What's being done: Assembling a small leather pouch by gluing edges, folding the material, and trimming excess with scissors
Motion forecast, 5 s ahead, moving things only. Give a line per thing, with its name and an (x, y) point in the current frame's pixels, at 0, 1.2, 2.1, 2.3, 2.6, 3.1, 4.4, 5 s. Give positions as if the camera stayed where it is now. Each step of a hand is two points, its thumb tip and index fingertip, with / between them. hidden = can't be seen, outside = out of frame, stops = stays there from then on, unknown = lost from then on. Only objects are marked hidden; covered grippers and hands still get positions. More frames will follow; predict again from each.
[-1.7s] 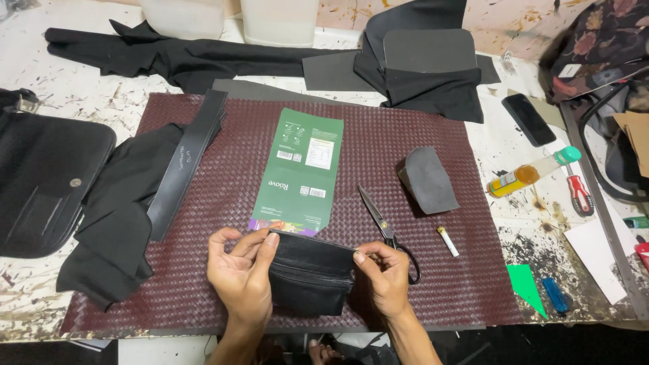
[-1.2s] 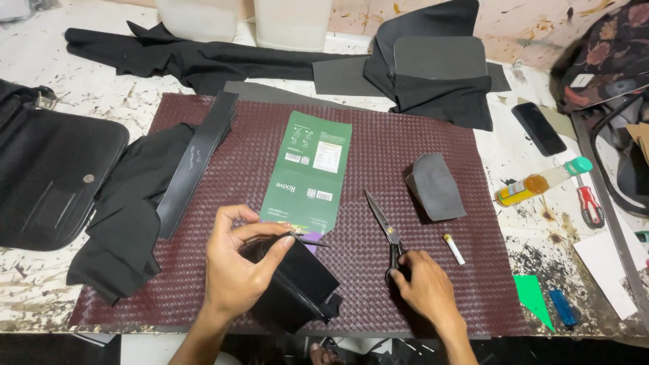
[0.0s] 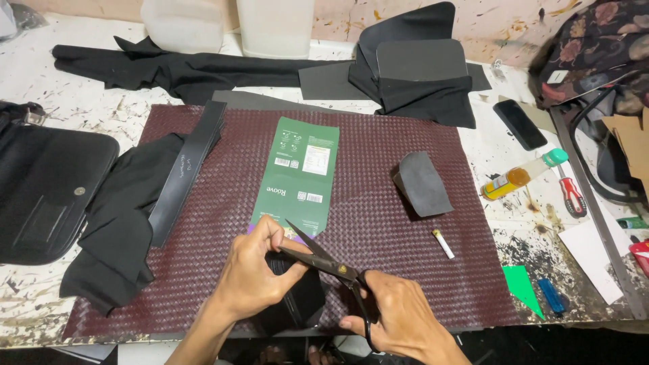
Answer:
black leather zipper panel: (294, 297) (291, 300) (292, 298) (296, 292) (298, 289) (301, 231) (307, 277) (310, 276)
black-handled scissors: (343, 271) (341, 274) (340, 273) (354, 255) (370, 237) stops
left hand: (306, 263)/(276, 251) (301, 267)/(270, 252) (304, 268)/(270, 253) (304, 264)/(271, 251) (302, 264)/(269, 252) (253, 208)/(232, 206) (295, 274)/(294, 253) (302, 273)/(298, 254)
right hand: (344, 324)/(369, 303) (343, 329)/(371, 307) (340, 321)/(368, 309) (347, 298)/(366, 299) (368, 271)/(390, 275) (325, 297)/(362, 243) (344, 267)/(346, 247) (350, 261)/(348, 251)

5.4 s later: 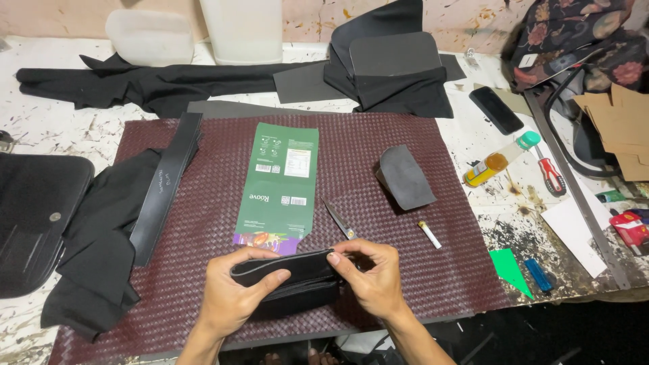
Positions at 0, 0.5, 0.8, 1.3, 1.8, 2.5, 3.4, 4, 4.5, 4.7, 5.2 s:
black leather zipper panel: (294, 281) (300, 283) (302, 285) (295, 289) (298, 293) (294, 299) (278, 295) (283, 297) (281, 298) stops
black-handled scissors: (350, 233) (350, 233) (350, 233) (350, 233) (350, 233) (350, 233) (352, 240) (329, 274) stops
left hand: (285, 279)/(281, 263) (283, 284)/(278, 251) (282, 275)/(264, 231) (278, 275)/(253, 236) (277, 285)/(246, 229) (270, 271)/(236, 244) (278, 270)/(256, 223) (282, 270)/(217, 190) (282, 274)/(225, 189) stops
right hand: (332, 259)/(329, 255) (340, 261)/(340, 258) (346, 258)/(345, 256) (338, 271)/(335, 244) (315, 274)/(314, 271) (314, 277)/(314, 274) (368, 276)/(369, 271) (334, 333)/(365, 302) (335, 335)/(371, 308) (339, 331)/(370, 307) (338, 324)/(369, 307)

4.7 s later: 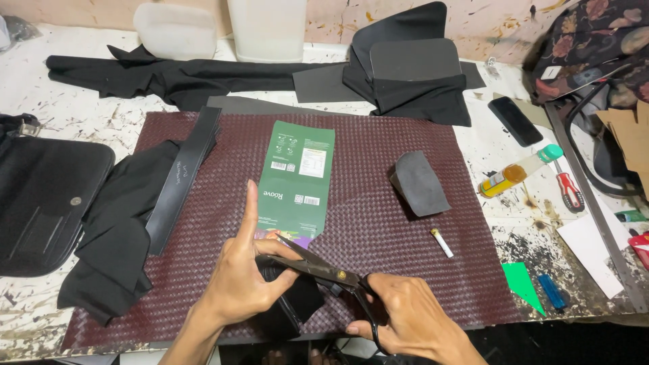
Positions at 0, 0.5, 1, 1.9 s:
black leather zipper panel: (295, 297) (293, 299) (297, 295) (269, 262)
black-handled scissors: (342, 276) (341, 276) (352, 267) (379, 242)
left hand: (293, 269)/(245, 183) (294, 268)/(243, 184) (299, 267)/(252, 182) (230, 256)/(229, 241)
right hand: (348, 331)/(381, 310) (347, 325)/(379, 310) (349, 316)/(377, 307) (384, 288)/(400, 271)

